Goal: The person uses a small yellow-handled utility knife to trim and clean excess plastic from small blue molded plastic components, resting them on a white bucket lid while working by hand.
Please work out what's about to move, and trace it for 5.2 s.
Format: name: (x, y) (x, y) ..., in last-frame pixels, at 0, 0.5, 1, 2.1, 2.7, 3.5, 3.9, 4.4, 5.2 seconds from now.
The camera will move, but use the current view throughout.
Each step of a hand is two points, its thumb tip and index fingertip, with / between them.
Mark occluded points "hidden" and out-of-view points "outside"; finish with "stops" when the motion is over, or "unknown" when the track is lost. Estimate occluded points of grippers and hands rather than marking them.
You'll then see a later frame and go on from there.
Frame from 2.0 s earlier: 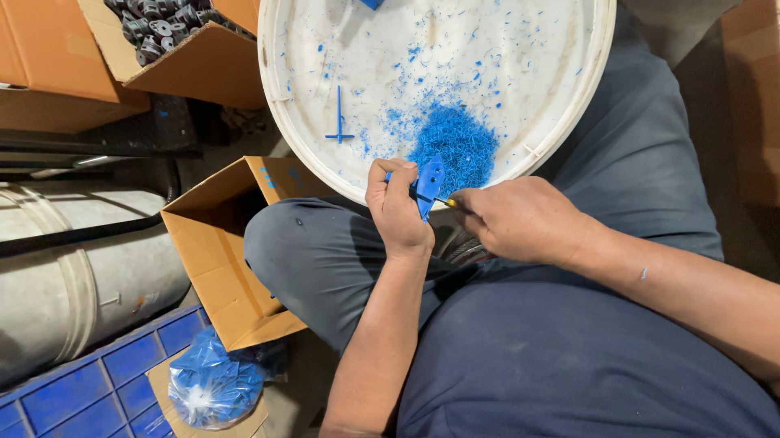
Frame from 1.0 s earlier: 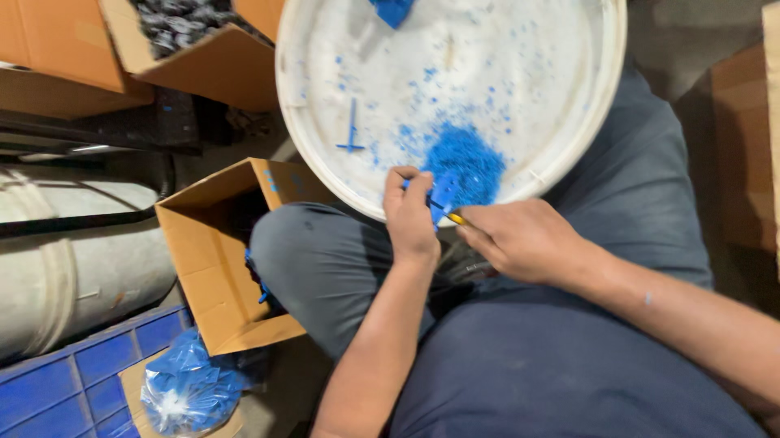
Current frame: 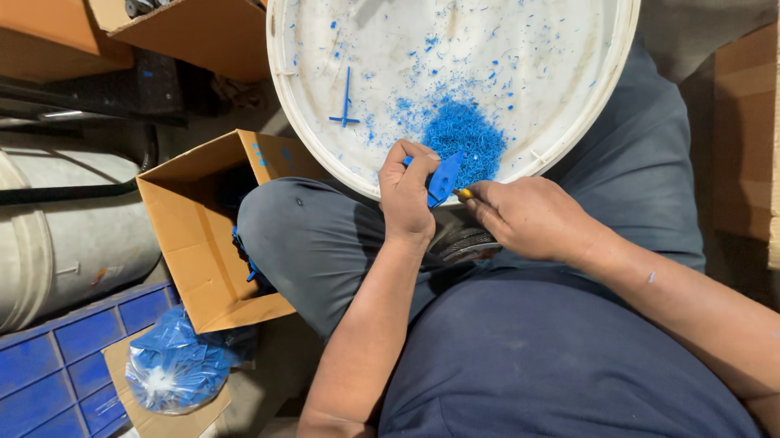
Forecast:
yellow-handled utility knife: (466, 195) (470, 219) (461, 212) (462, 207) (520, 146) (498, 168) (510, 180) (482, 210) (499, 200)
blue molded plastic housing: (442, 180) (441, 184) (444, 186) (443, 181) (440, 171) (436, 158) (433, 181) (452, 197) (460, 198)
left hand: (432, 161)/(426, 164) (427, 163)/(420, 170) (432, 165)/(424, 172) (429, 161)/(423, 168) (456, 162)/(445, 166) (462, 185)/(443, 136) (465, 213)/(448, 160) (472, 231)/(470, 178) (479, 227)/(472, 175)
right hand: (473, 205)/(477, 201) (463, 218)/(447, 220) (469, 228)/(466, 217) (477, 229)/(477, 214) (512, 158)/(513, 155) (505, 175)/(502, 192) (514, 189)/(499, 167) (493, 216)/(490, 203) (512, 209)/(515, 201)

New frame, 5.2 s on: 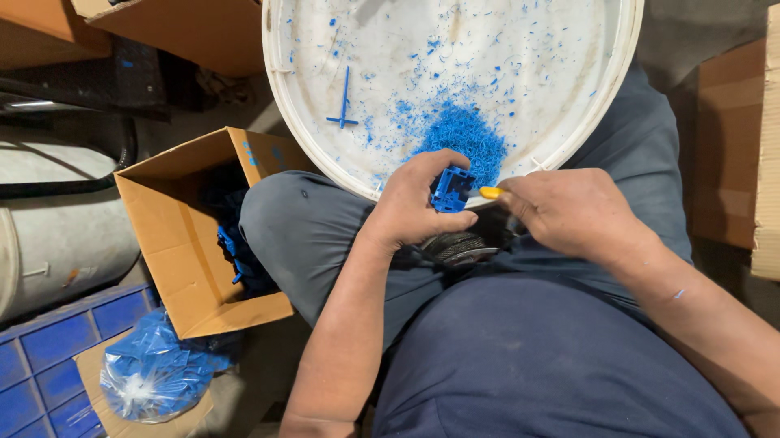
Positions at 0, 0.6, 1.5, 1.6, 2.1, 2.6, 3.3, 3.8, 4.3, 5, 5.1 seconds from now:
yellow-handled utility knife: (490, 192) (471, 204) (473, 190) (472, 196) (476, 195) (476, 194) (476, 184) (486, 186) (482, 191) stops
left hand: (470, 219)/(465, 167) (472, 226)/(467, 175) (485, 211)/(469, 168) (482, 212)/(468, 172) (489, 210)/(469, 167) (490, 212)/(470, 167) (499, 201)/(464, 160) (486, 206)/(464, 157) (481, 213)/(471, 163) stops
right hand: (503, 201)/(505, 194) (482, 211)/(488, 201) (488, 197)/(489, 191) (488, 202)/(487, 189) (489, 200)/(486, 189) (488, 201)/(487, 189) (489, 197)/(484, 183) (496, 191)/(492, 191) (490, 197)/(489, 189) stops

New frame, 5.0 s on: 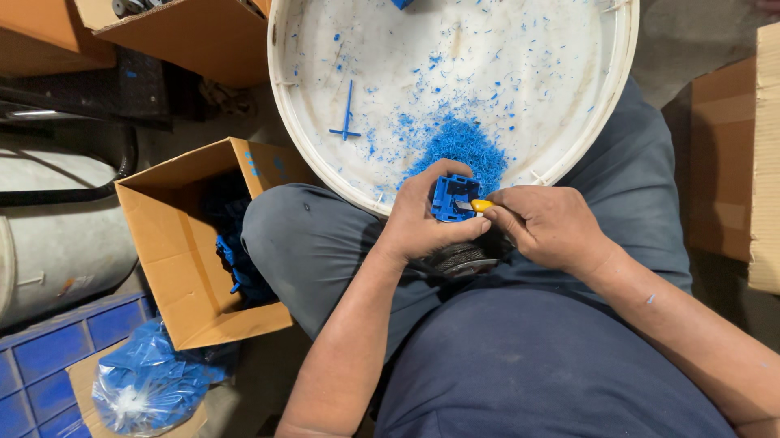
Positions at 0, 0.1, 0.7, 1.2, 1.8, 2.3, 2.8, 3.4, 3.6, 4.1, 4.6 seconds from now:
yellow-handled utility knife: (481, 206) (481, 207) (481, 198) (482, 200) (480, 201) (480, 196) (484, 192) (477, 198) (484, 190) (494, 177) (485, 196)
blue molded plastic housing: (456, 198) (456, 200) (454, 197) (456, 201) (457, 202) (457, 200) (461, 199) (467, 204) (468, 190) (456, 180) (462, 199)
left hand: (484, 226)/(471, 180) (484, 227)/(471, 182) (481, 214)/(463, 174) (474, 214)/(466, 175) (476, 220)/(468, 178) (492, 216)/(464, 180) (498, 216)/(463, 176) (501, 218)/(469, 177) (504, 206)/(477, 164) (486, 201)/(458, 163) (497, 221)/(470, 179)
right hand: (487, 211)/(491, 208) (489, 211)/(491, 206) (491, 200)/(489, 201) (491, 200)/(500, 210) (486, 202)/(499, 210) (492, 203)/(486, 184) (496, 190)/(503, 208) (496, 199)/(497, 201) (496, 193)/(497, 194) (505, 186)/(505, 189) (495, 203)/(497, 199)

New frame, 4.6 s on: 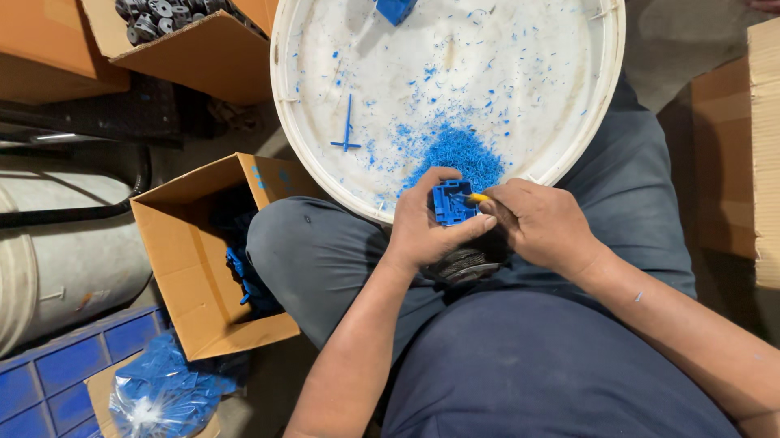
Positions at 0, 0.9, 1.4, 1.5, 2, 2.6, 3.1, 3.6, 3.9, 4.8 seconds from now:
yellow-handled utility knife: (478, 198) (482, 206) (477, 209) (478, 208) (478, 209) (479, 208) (479, 209) (476, 211) (471, 221) (474, 226)
left hand: (488, 222)/(462, 182) (482, 225)/(462, 186) (481, 226)/(462, 186) (481, 226)/(462, 186) (482, 225)/(461, 187) (483, 224)/(462, 186) (483, 224)/(462, 185) (476, 226)/(459, 190) (471, 235)/(464, 196) (470, 239)/(467, 200)
right hand: (487, 205)/(490, 201) (485, 210)/(486, 202) (490, 214)/(482, 201) (490, 213)/(484, 200) (491, 214)/(480, 198) (491, 215)/(481, 199) (492, 215)/(482, 199) (479, 215)/(480, 204) (478, 224)/(481, 222) (487, 239)/(483, 218)

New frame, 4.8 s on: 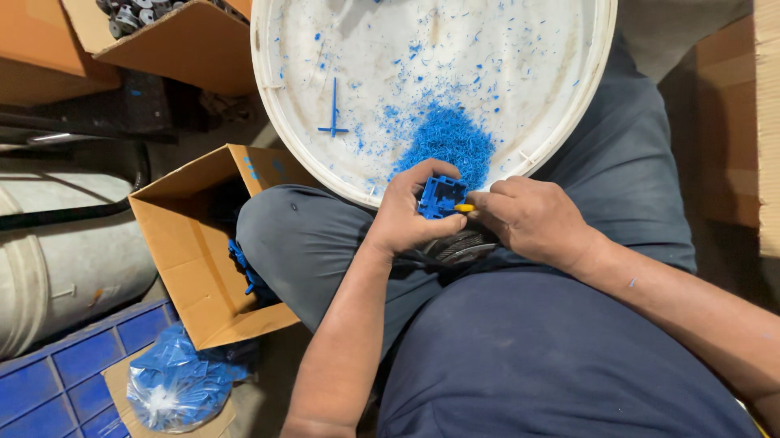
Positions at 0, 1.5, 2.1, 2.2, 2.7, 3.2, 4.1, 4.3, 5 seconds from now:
yellow-handled utility knife: (464, 208) (472, 200) (501, 164) (501, 163) (512, 147) (514, 162) (490, 165) (477, 166) (476, 178)
blue molded plastic housing: (442, 197) (446, 189) (444, 185) (443, 185) (434, 197) (473, 185) (457, 194) (449, 199) (443, 188)
left hand: (460, 222)/(456, 181) (480, 220)/(459, 173) (475, 218)/(449, 164) (475, 216)/(447, 163) (440, 211)/(424, 176) (477, 212)/(458, 181) (458, 212)/(427, 178) (473, 220)/(441, 167) (441, 207)/(436, 169)
right hand: (478, 220)/(473, 199) (487, 211)/(477, 189) (508, 169)/(488, 181) (510, 170)/(490, 182) (516, 156)/(497, 165) (494, 175)/(486, 180) (480, 191)/(474, 196) (472, 193)/(462, 195) (477, 181)/(471, 169)

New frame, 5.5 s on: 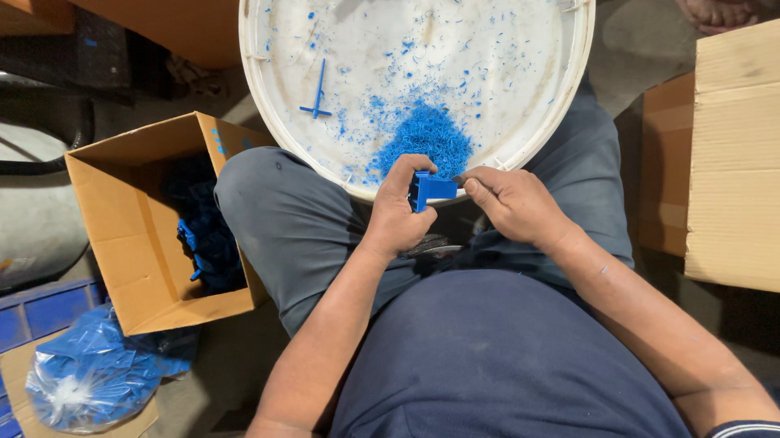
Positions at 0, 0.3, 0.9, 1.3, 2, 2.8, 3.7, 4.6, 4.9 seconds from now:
yellow-handled utility knife: (462, 180) (445, 211) (465, 177) (481, 172) (500, 149) outside (512, 166) (472, 210) (486, 197)
blue molded plastic housing: (430, 190) (426, 184) (426, 181) (421, 181) (201, 227) hidden hidden hidden hidden
blue molded plastic housing: outside outside outside outside outside outside (446, 175) (445, 215) (453, 207)
left hand: (426, 206)/(432, 170) (423, 201)/(424, 165) (427, 202)/(422, 162) (426, 200)/(418, 162) (215, 227)/(135, 231) (439, 146)/(424, 133) (420, 153)/(445, 144) (436, 174)/(437, 184) (454, 181)/(451, 182)
right hand: (467, 185)/(458, 179) (459, 217)/(454, 210) (447, 192)/(451, 194) (460, 191)/(457, 179) (483, 158)/(480, 162) outside (494, 177)/(480, 169) (441, 248)/(459, 204) (457, 226)/(471, 201)

